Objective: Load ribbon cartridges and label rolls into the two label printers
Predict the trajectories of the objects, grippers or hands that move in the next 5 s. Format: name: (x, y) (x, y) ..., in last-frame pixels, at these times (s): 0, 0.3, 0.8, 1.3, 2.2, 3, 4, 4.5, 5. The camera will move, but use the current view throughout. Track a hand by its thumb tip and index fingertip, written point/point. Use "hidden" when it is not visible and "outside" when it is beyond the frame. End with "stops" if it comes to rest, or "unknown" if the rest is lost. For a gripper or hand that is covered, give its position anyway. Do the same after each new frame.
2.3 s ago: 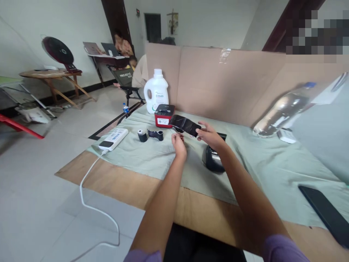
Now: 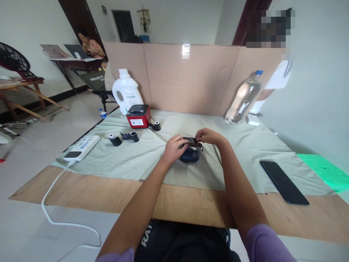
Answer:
small black label printer: (190, 153) (190, 152) (189, 152) (190, 151) (220, 128) (226, 126) stops
red and black label printer: (139, 117) (139, 117) (139, 117) (139, 117) (139, 117) (139, 117) (139, 115) (168, 105) (188, 135)
left hand: (188, 143)/(190, 143) (186, 139)/(187, 139) (184, 142)/(187, 136) (186, 146)/(188, 137) (185, 140)/(189, 140) (185, 139)/(188, 140) (130, 113)/(133, 113) (156, 106)/(157, 100) (176, 137)/(176, 131)
right hand: (198, 141)/(195, 141) (197, 144)/(194, 141) (194, 143)/(195, 140) (196, 163)/(197, 149) (214, 134)/(220, 126) (217, 133)/(226, 134) (140, 124)/(144, 114) (165, 118)/(184, 98) (185, 147)/(201, 127)

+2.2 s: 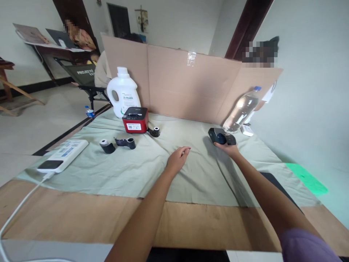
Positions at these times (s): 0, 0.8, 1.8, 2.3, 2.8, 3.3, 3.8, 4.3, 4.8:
red and black label printer: (135, 121) (135, 121) (137, 119) (175, 112) (192, 145) stops
left hand: (188, 150)/(192, 149) (188, 149)/(191, 149) (127, 117)/(130, 117) (163, 114)/(163, 106) (181, 148)/(179, 140) (181, 149)/(180, 142) (180, 149)/(179, 144) (182, 151)/(179, 144) (186, 156)/(180, 144)
right hand: (216, 144)/(221, 136) (217, 142)/(225, 143) (137, 129)/(142, 118) (171, 127)/(190, 106) (189, 158)/(205, 137) (189, 158)/(202, 139) (189, 158)/(199, 144) stops

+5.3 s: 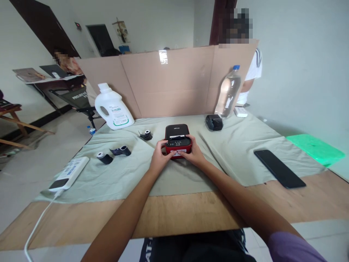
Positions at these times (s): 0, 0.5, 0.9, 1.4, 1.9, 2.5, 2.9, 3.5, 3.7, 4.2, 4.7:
left hand: (175, 151)/(168, 141) (170, 145)/(168, 144) (170, 145)/(168, 143) (175, 148)/(174, 139) (177, 150)/(177, 140) (176, 150)/(177, 142) (176, 151)/(177, 142) (175, 151)/(176, 143) (175, 153)/(177, 146) stops
right hand: (179, 152)/(186, 136) (179, 153)/(185, 136) (179, 152)/(185, 135) (179, 152)/(186, 133) (180, 151)/(188, 130) (182, 134)/(180, 126) (177, 121)/(175, 120) (178, 122)/(173, 121) (178, 130)/(173, 133) (181, 137)/(179, 139) (178, 133)/(176, 130)

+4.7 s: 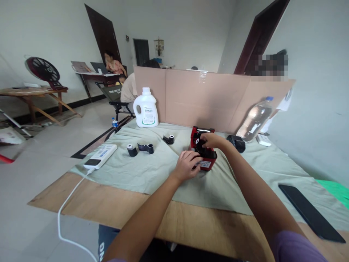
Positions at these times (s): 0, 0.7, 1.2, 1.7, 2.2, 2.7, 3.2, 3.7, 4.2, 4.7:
black ribbon roll: (200, 143) (160, 128) (155, 138) stops
black ribbon roll: (171, 140) (171, 140) (171, 140) (171, 140) (171, 140) (171, 140) (169, 139) (171, 136) (180, 138) (191, 140)
left hand: (199, 164)/(202, 159) (201, 164)/(200, 150) (201, 165)/(202, 153) (201, 166)/(202, 154) (202, 166)/(202, 154) (202, 166)/(202, 155) (203, 167)/(202, 154) (202, 167)/(203, 154) (189, 154)/(187, 148) (192, 154)/(190, 141)
right hand: (203, 146)/(201, 142) (159, 129)/(158, 127) (154, 140)/(155, 133) (156, 135)/(156, 134) (155, 138)/(157, 134) (154, 139)/(153, 135) (168, 134)/(172, 128) (167, 134)/(169, 133) (182, 130)/(178, 131) unknown

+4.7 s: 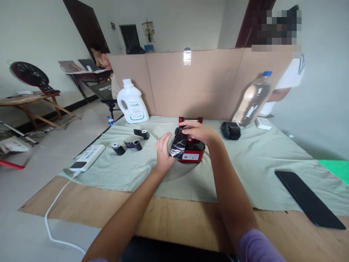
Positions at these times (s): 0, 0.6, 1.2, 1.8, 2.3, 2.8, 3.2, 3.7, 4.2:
black ribbon roll: (169, 132) (189, 131) (188, 134) (187, 133) (186, 134) hidden hidden hidden hidden
left hand: (176, 147)/(172, 134) (186, 131)/(190, 129) (181, 127)/(184, 127) (185, 125)/(186, 127) (186, 128)/(188, 128) (192, 133)/(195, 134) (193, 140)/(195, 139) (180, 137)/(178, 126) (180, 139)/(181, 129)

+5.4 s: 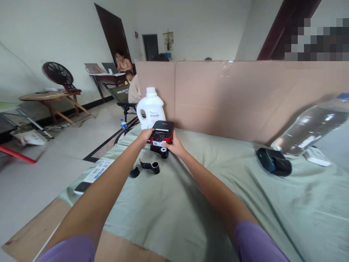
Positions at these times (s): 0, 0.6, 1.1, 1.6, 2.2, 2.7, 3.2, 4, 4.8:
small black label printer: (274, 162) (274, 162) (273, 163) (232, 180) stops
left hand: (155, 130)/(156, 132) (172, 142)/(173, 135) (226, 204)/(222, 190) (231, 223)/(227, 198) (226, 218)/(225, 200) (226, 218)/(225, 201) (224, 212)/(224, 200) (220, 176)/(219, 175) (220, 176)/(221, 172)
right hand: (161, 145)/(168, 128) (230, 156)/(237, 146) (262, 168)/(290, 162) (225, 188)/(250, 174) (221, 188)/(251, 176) (233, 192)/(252, 179) (252, 195)/(249, 180) (254, 189)/(249, 178) (253, 189)/(250, 178)

